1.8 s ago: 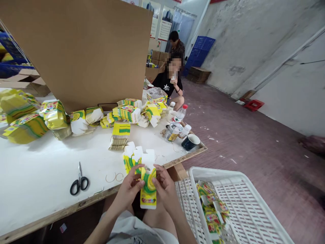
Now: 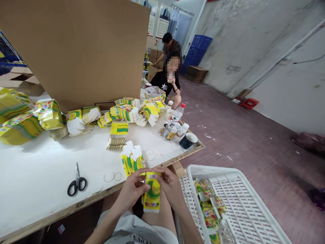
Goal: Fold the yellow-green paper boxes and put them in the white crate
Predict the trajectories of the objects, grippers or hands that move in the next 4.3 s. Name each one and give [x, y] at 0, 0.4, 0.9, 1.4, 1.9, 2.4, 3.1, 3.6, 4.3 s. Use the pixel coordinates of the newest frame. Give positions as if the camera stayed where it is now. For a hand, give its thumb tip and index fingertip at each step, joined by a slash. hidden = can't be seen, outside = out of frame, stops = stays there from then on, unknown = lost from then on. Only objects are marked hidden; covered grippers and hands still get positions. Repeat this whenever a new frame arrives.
yellow-green paper box: [152, 192] [174, 192] hidden hidden hidden hidden hidden hidden hidden
yellow-green paper box: [138, 159] [138, 159] [139, 168] [142, 178] [148, 174] [152, 190] [150, 191] [173, 186] hidden
yellow-green paper box: hidden hidden hidden [131, 158] [131, 158] [131, 158] [131, 158] [131, 158] [140, 163]
left hand: [153, 187]/[153, 170] [153, 177]/[158, 173] [138, 178]/[139, 166] [141, 177]/[148, 168] [146, 174]/[141, 163] [150, 190]/[149, 170] [149, 184]/[150, 169] [152, 184]/[152, 168] [135, 173]/[134, 165]
right hand: [156, 174]/[156, 172] [180, 180]/[178, 180] [145, 168]/[147, 161] [148, 175]/[147, 174] [151, 174]/[153, 170] [158, 173]/[157, 177] [153, 179]/[152, 169] [177, 176]/[175, 175] [149, 163]/[149, 162]

